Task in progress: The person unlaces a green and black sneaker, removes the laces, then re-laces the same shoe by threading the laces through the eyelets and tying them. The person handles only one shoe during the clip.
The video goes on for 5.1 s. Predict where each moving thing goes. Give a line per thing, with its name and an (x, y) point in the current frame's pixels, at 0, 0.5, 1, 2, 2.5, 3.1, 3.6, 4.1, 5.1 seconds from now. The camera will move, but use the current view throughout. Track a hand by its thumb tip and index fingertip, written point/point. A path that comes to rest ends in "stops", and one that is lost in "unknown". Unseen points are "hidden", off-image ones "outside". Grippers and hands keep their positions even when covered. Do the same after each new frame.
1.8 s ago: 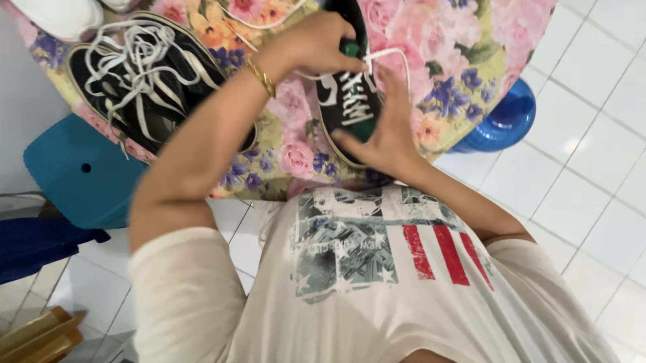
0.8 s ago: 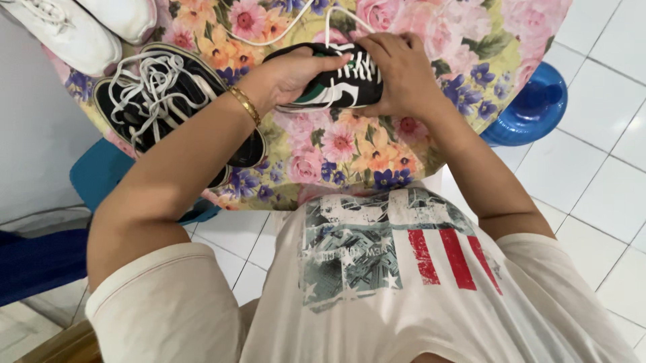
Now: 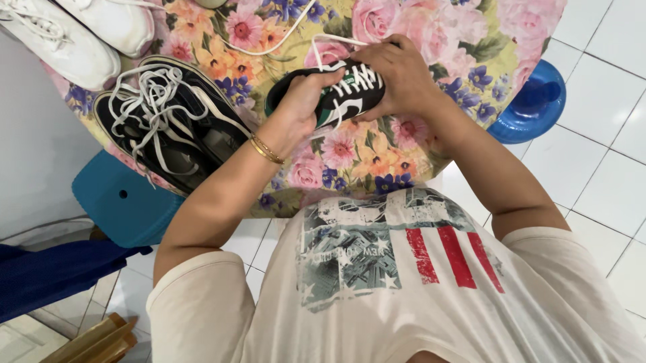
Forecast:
green and black sneaker: (335, 94) (336, 93) (332, 87) (331, 88) (328, 84) (349, 76) (343, 71) (350, 64) (350, 64)
white shoelace: (350, 79) (352, 79) (348, 72) (349, 75) (349, 71) (358, 77) (355, 68) (352, 65) (343, 9)
left hand: (342, 72)/(348, 78) (333, 89)/(333, 105) (315, 55)/(329, 70) (346, 96)/(331, 99) (346, 87)/(338, 85) (357, 48)/(337, 43) (329, 24)/(320, 10) (330, 43)/(323, 50) outside
right hand: (359, 120)/(352, 56) (360, 118)/(361, 46) (358, 117)/(361, 51) (357, 117)/(363, 50) (352, 115)/(364, 46) (349, 130)/(390, 74) (392, 69)/(405, 56) (370, 37)/(378, 45) outside

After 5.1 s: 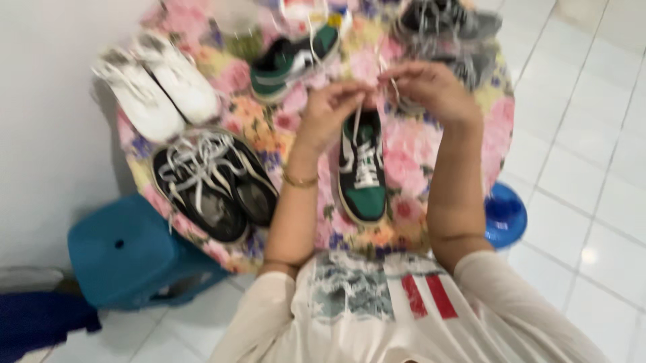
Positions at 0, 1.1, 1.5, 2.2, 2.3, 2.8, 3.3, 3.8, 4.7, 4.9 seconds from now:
white shoelace: (363, 126) (366, 144) (367, 141) (361, 128) (358, 129) (357, 156) (359, 155) (360, 145) stops
left hand: (363, 97)/(369, 85) (385, 124)/(378, 74) (386, 104)/(372, 104) (303, 118)/(309, 119) (281, 124)/(282, 127) (334, 149)/(321, 126) (348, 139)/(340, 151) (355, 120)/(367, 123) (360, 140)/(353, 123) (361, 138)/(352, 121)
right hand: (408, 78)/(383, 79) (388, 121)/(387, 114) (394, 106)/(394, 96) (425, 119)/(421, 113) (444, 121)/(442, 115) (393, 152)/(401, 134) (382, 143)/(388, 153) (396, 103)/(386, 105) (368, 136)/(361, 131) (372, 129)/(364, 131)

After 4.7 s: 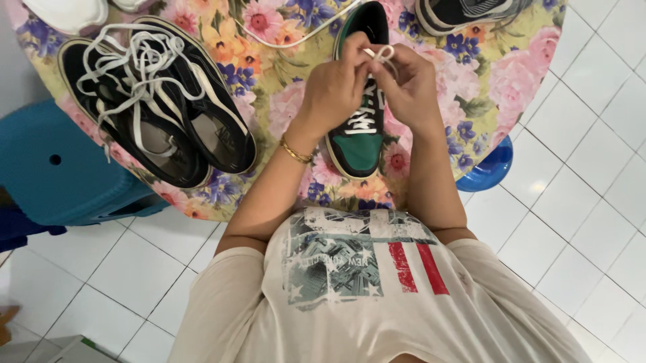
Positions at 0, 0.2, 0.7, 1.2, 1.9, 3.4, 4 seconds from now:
white shoelace: (371, 71) (371, 73) (364, 85) (363, 78) (360, 84) (360, 89) (365, 87)
left hand: (369, 65)/(366, 38) (370, 61)/(363, 33) (373, 72)/(359, 34) (367, 60)/(370, 49) (343, 66)/(335, 68) (310, 36)/(291, 24) outside
right hand: (380, 60)/(371, 50) (386, 50)/(375, 51) (379, 64)/(373, 63) (372, 75)/(380, 65) (387, 84)/(394, 67) (393, 72)/(388, 47) (387, 72)/(385, 46)

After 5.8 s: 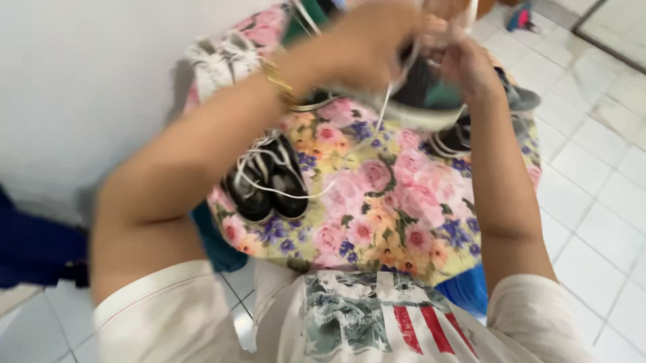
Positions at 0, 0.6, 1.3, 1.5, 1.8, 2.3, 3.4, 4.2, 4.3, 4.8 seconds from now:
green and black sneaker: (414, 86) (372, 135) (369, 121) (369, 124) (372, 119) (373, 123) stops
white shoelace: (363, 141) (337, 169) (312, 168) (312, 168) (312, 168) (316, 173) (361, 133) (356, 168) (364, 166) (352, 194)
right hand: (444, 31)/(426, 27) (388, 145)/(387, 125) (373, 120)/(374, 96) (368, 116)/(377, 106) (374, 111)/(383, 105) (371, 185)/(371, 170) (582, 182)/(574, 198) unknown

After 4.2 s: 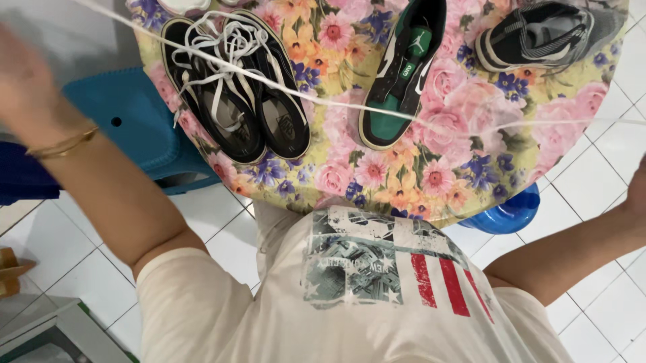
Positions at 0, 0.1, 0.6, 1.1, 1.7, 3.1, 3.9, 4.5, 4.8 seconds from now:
green and black sneaker: (403, 73) (403, 73) (403, 73) (401, 76) (401, 99) (403, 90) (396, 95) stops
white shoelace: (373, 109) (383, 109) (363, 163) (461, 119) (419, 175) (402, 192) stops
left hand: (34, 20)/(52, 37) (30, 12)/(53, 30) outside/(348, 1) (403, 93)/(408, 81) (411, 108)/(404, 99) (412, 99)/(409, 93) (390, 122)/(394, 113) stops

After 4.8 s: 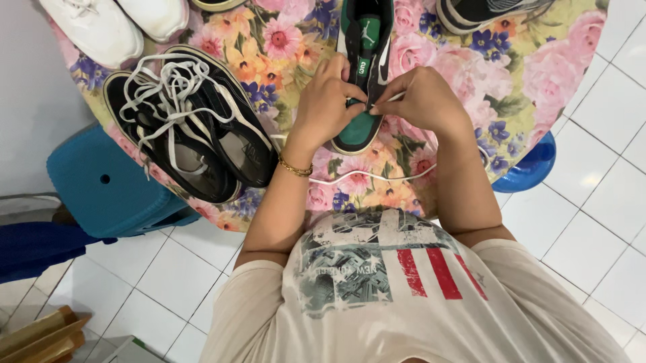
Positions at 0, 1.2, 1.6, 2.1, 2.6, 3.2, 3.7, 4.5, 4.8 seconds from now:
green and black sneaker: (361, 73) (361, 60) (364, 68) (364, 68) (364, 68) (356, 69) (357, 66) (353, 56) (356, 65)
white shoelace: (389, 178) (382, 179) (381, 179) (374, 177) (370, 176) (351, 173) stops
left hand: (363, 110)/(363, 100) (360, 83)/(352, 76) (328, 79)/(351, 36) (338, 82)/(372, 49) (353, 76)/(344, 66) (297, 81)/(298, 78) (319, 89)/(319, 92) (336, 88)/(327, 84) (321, 93)/(326, 68)
right hand: (381, 112)/(384, 105) (363, 103)/(358, 82) (355, 100)/(352, 80) (383, 64)/(388, 62) (379, 68)/(377, 61) (340, 81)/(351, 78) (345, 77)/(354, 75) (345, 75)/(356, 83) (346, 77)/(357, 78)

